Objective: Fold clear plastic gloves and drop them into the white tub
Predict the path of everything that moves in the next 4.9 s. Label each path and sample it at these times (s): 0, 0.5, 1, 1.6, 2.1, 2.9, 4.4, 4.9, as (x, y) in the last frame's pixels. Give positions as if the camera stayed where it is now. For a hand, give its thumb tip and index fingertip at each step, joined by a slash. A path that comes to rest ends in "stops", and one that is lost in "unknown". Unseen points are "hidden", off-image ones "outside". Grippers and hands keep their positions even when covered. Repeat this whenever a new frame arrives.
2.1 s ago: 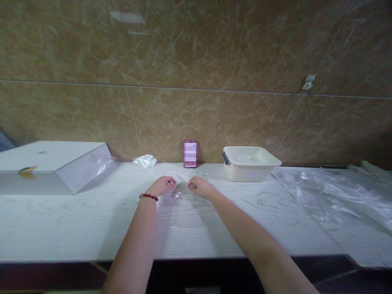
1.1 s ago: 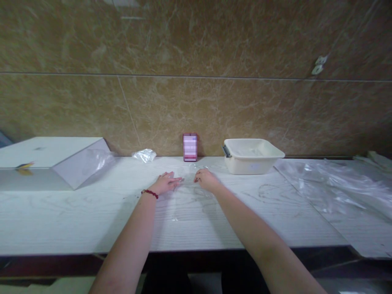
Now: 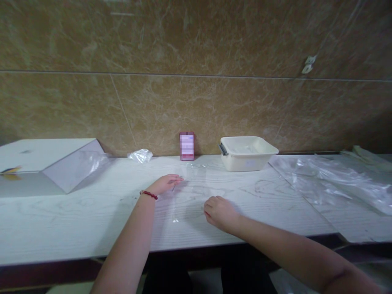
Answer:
clear plastic glove: (189, 189) (190, 177) (192, 177) (193, 174) (192, 174) (193, 172) (198, 171) (199, 171)
left hand: (180, 182)/(183, 180) (173, 177)/(183, 175) (181, 172)/(181, 175) (182, 170)/(181, 165) (182, 169)/(177, 162) (183, 170)/(181, 164) (202, 185)/(203, 177) (202, 186)/(203, 176)
right hand: (207, 213)/(206, 213) (200, 172)/(200, 174) (202, 173)/(203, 168) (203, 171)/(206, 165) (205, 172)/(204, 171) (205, 169)/(203, 166) (208, 169)/(207, 168) (205, 173)/(205, 167)

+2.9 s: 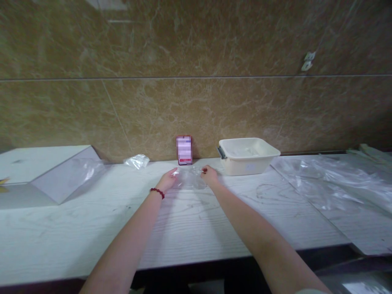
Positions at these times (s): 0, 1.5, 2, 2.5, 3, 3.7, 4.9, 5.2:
clear plastic glove: (190, 177) (196, 177) (196, 177) (200, 177) (198, 178) (197, 181) (188, 187) (188, 189)
left hand: (180, 176)/(178, 169) (200, 192)/(200, 182) (200, 192)/(201, 182) (198, 191)/(201, 183) (200, 193)/(203, 186) (200, 195)/(204, 187) (182, 176)/(188, 174) (183, 183)/(187, 176)
right hand: (203, 174)/(201, 171) (206, 174)/(205, 173) (203, 179)/(203, 172) (212, 182)/(209, 180) (214, 175)/(205, 172) (204, 187)/(202, 183) (198, 184)/(196, 184) (198, 181)/(198, 181)

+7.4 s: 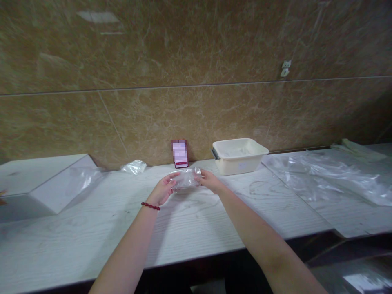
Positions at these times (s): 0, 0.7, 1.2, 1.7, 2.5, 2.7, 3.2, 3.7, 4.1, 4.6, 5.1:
clear plastic glove: (186, 179) (186, 181) (189, 183) (189, 181) (193, 198) (193, 196) (221, 143) (229, 150) (230, 152) stops
left hand: (179, 181)/(180, 174) (177, 188)/(180, 173) (180, 177)/(183, 176) (179, 176)/(180, 174) (185, 184)/(188, 181) (184, 183)/(186, 178) (185, 192)/(188, 188) stops
right hand: (194, 179)/(193, 174) (199, 174)/(194, 178) (200, 171)/(199, 176) (199, 170)/(197, 173) (190, 184)/(189, 188) (190, 185)/(190, 189) (228, 138)/(227, 141) (230, 150)/(234, 151) (235, 154)/(235, 153) (232, 162)/(225, 157) unknown

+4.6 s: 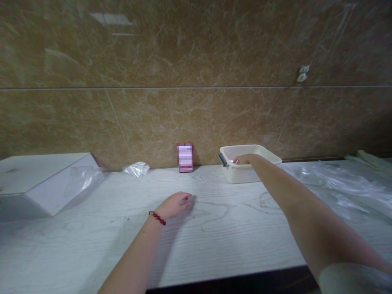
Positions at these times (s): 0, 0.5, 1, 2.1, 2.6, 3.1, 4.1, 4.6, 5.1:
clear plastic glove: hidden hidden hidden (140, 167) (135, 172) (128, 177) (191, 204) (190, 194) (187, 196)
left hand: (190, 202)/(192, 197) (190, 203)/(192, 197) (187, 201)/(190, 197) (142, 172)/(136, 166) unknown

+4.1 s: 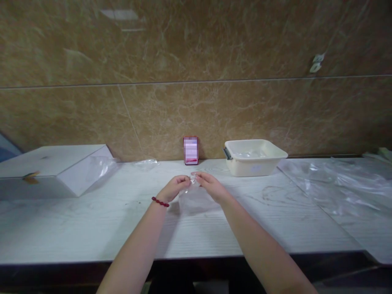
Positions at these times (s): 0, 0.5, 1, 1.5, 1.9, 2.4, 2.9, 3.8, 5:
clear plastic glove: (195, 191) (193, 183) (191, 184) (191, 189) (188, 182) (189, 182) (197, 177) (194, 159) (198, 186)
left hand: (191, 184)/(187, 187) (185, 183)/(181, 181) (173, 173)/(168, 170) (180, 187)/(192, 181) (184, 176)/(184, 176) (179, 176)/(181, 173) (186, 173)/(179, 159) (182, 154)/(183, 149) (188, 200)/(192, 194)
right hand: (195, 177)/(191, 177) (200, 173)/(199, 176) (207, 184)/(209, 184) (206, 170)/(207, 172) (210, 168)/(213, 162) (198, 183)/(191, 179) (201, 165)/(200, 164) (204, 143)/(203, 144) (207, 200)/(206, 201)

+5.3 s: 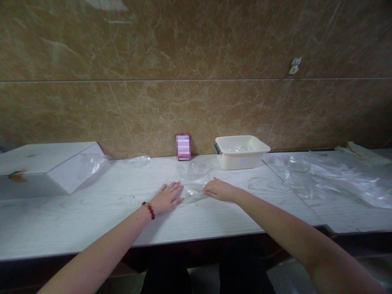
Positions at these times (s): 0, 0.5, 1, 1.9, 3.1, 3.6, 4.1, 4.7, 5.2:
clear plastic glove: (192, 181) (189, 180) (187, 178) (187, 184) (181, 185) stops
left hand: (182, 200)/(183, 187) (198, 204)/(196, 189) (190, 194)/(191, 182) (164, 176)/(156, 172) (174, 174)/(172, 178) (175, 189)/(171, 183) (170, 184)/(169, 182) (171, 192)/(174, 184) (173, 191)/(176, 183)
right hand: (206, 195)/(204, 196) (188, 184)/(183, 180) (193, 170)/(190, 164) (181, 187)/(180, 177) (178, 184)/(178, 171) (181, 180)/(176, 179) (185, 182)/(181, 187) (188, 183)/(183, 184) (190, 182)/(186, 186)

